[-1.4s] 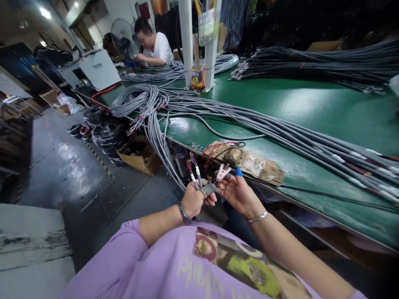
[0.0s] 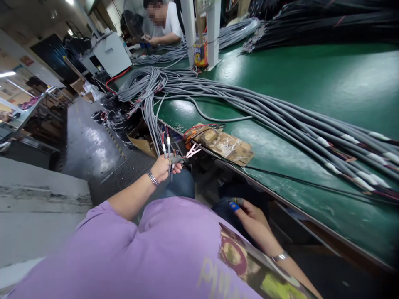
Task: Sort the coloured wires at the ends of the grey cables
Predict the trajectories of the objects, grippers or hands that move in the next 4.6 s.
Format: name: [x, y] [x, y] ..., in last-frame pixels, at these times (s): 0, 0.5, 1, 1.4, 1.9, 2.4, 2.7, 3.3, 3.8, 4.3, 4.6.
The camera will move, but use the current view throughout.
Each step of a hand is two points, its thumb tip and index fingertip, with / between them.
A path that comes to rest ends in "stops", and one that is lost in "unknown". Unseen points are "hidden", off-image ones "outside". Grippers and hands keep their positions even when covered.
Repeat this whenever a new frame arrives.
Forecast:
bunch of grey cables with coloured wire ends: [168, 158] [164, 165] [159, 170] [154, 172] [161, 172] [165, 169] [166, 169] [168, 168] [173, 158] [177, 158] [175, 162]
left hand: [183, 157]/[179, 163] [178, 166]/[174, 171] [174, 171]/[171, 176] [167, 173]/[165, 179] [175, 173]/[174, 178] [177, 169]/[178, 175] [178, 169]/[180, 175] [178, 167]/[181, 173] [185, 159]/[186, 165] [190, 159]/[188, 165] [187, 162]/[186, 169]
right hand: [231, 203]/[228, 202] [227, 207]/[223, 204] [223, 207]/[220, 203] [217, 205]/[216, 203] [211, 198]/[215, 204] [176, 173]/[180, 174] [177, 172]/[182, 173] [182, 168]/[186, 172] [203, 145]/[195, 153] [202, 144]/[196, 151] [208, 145]/[193, 155]

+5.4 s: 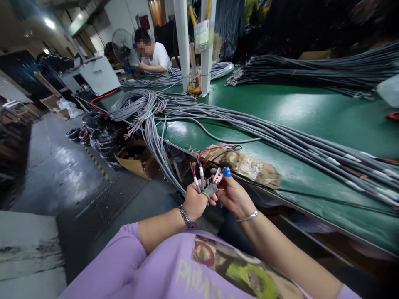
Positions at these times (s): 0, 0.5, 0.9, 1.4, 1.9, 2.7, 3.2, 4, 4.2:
bunch of grey cables with coloured wire ends: [201, 187] [196, 190] [201, 196] [201, 197] [195, 194] [194, 187] [199, 186] stops
left hand: [218, 184]/[214, 192] [213, 190]/[209, 199] [219, 201]/[212, 208] [219, 198]/[214, 206] [215, 195]/[212, 205] [213, 185]/[211, 193] [217, 185]/[215, 193] [214, 181]/[211, 188] [216, 184]/[211, 188]
right hand: [228, 167]/[214, 174] [223, 178]/[213, 186] [215, 193]/[214, 196] [213, 194]/[215, 197] [213, 192]/[214, 196] [230, 173]/[217, 182] [229, 169]/[211, 180] [225, 169]/[217, 173] [225, 168]/[216, 172]

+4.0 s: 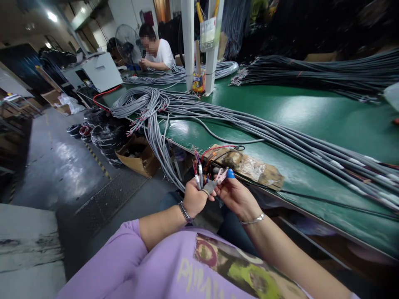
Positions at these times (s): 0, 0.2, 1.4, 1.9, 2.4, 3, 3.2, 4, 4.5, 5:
bunch of grey cables with coloured wire ends: [201, 184] [202, 183] [196, 196] [193, 208] [191, 196] [192, 203] [191, 199] [196, 202] stops
left hand: [217, 181]/[213, 187] [219, 183]/[213, 188] [213, 199]/[214, 202] [209, 208]/[211, 199] [203, 199]/[206, 201] [209, 201]/[212, 203] [207, 197]/[207, 201] [214, 207]/[207, 208] [214, 209]/[207, 211] [210, 204]/[204, 208]
right hand: [227, 168]/[219, 173] [228, 168]/[219, 172] [217, 193]/[215, 191] [217, 200]/[215, 199] [238, 198]/[233, 193] [203, 212]/[201, 215] [212, 203]/[210, 203] [209, 202]/[209, 203] [220, 194]/[216, 194] [209, 202]/[211, 205]

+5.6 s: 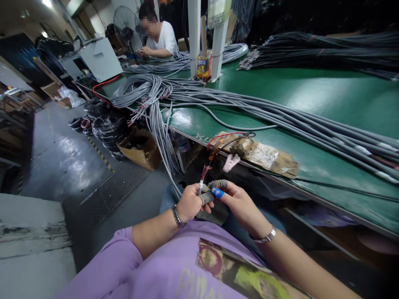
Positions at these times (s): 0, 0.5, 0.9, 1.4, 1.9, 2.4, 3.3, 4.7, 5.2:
bunch of grey cables with coloured wire ends: [201, 190] [199, 190] [201, 190] [198, 187] [206, 177] [209, 171] [208, 176] stops
left hand: [217, 194]/[210, 198] [215, 189]/[209, 197] [216, 192]/[209, 198] [215, 188]/[207, 195] [223, 186]/[217, 188] [224, 179]/[220, 181] [229, 180]/[218, 186] [228, 178]/[219, 185] [228, 176]/[220, 184]
right hand: [214, 190]/[212, 188] [216, 189]/[217, 193] [214, 188]/[213, 189] [225, 182]/[225, 188] [235, 161]/[225, 169] [239, 156]/[224, 161] [234, 159]/[226, 165] [235, 161]/[228, 168] [241, 157]/[227, 167]

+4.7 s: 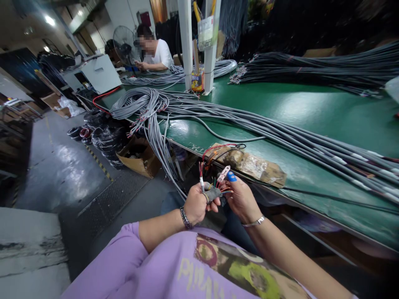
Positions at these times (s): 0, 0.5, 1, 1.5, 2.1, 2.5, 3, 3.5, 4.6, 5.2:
right hand: [228, 172]/[222, 178] [233, 169]/[221, 177] [237, 166]/[222, 173] [231, 167]/[222, 173] [235, 166]/[221, 172] [231, 168]/[222, 172] [230, 167]/[220, 173] [232, 166]/[221, 172] [232, 166]/[220, 172] [226, 184]/[218, 187]

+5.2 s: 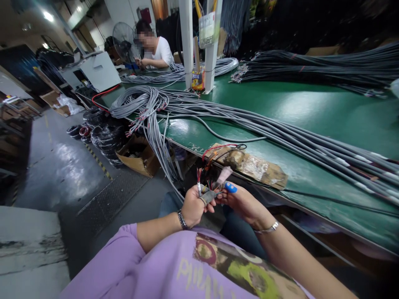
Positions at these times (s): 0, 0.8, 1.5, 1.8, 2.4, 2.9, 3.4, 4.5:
left hand: [216, 191]/[210, 196] [218, 194]/[213, 199] [218, 198]/[211, 202] [216, 197]/[210, 201] [213, 194]/[208, 197] [217, 200]/[212, 207] [215, 196]/[209, 202] [209, 190]/[206, 195]
right hand: [226, 186]/[218, 188] [220, 194]/[218, 195] [214, 193]/[216, 197] [213, 195]/[216, 199] [210, 189]/[212, 193] [212, 194]/[212, 195] [221, 190]/[215, 195] [219, 193]/[218, 198]

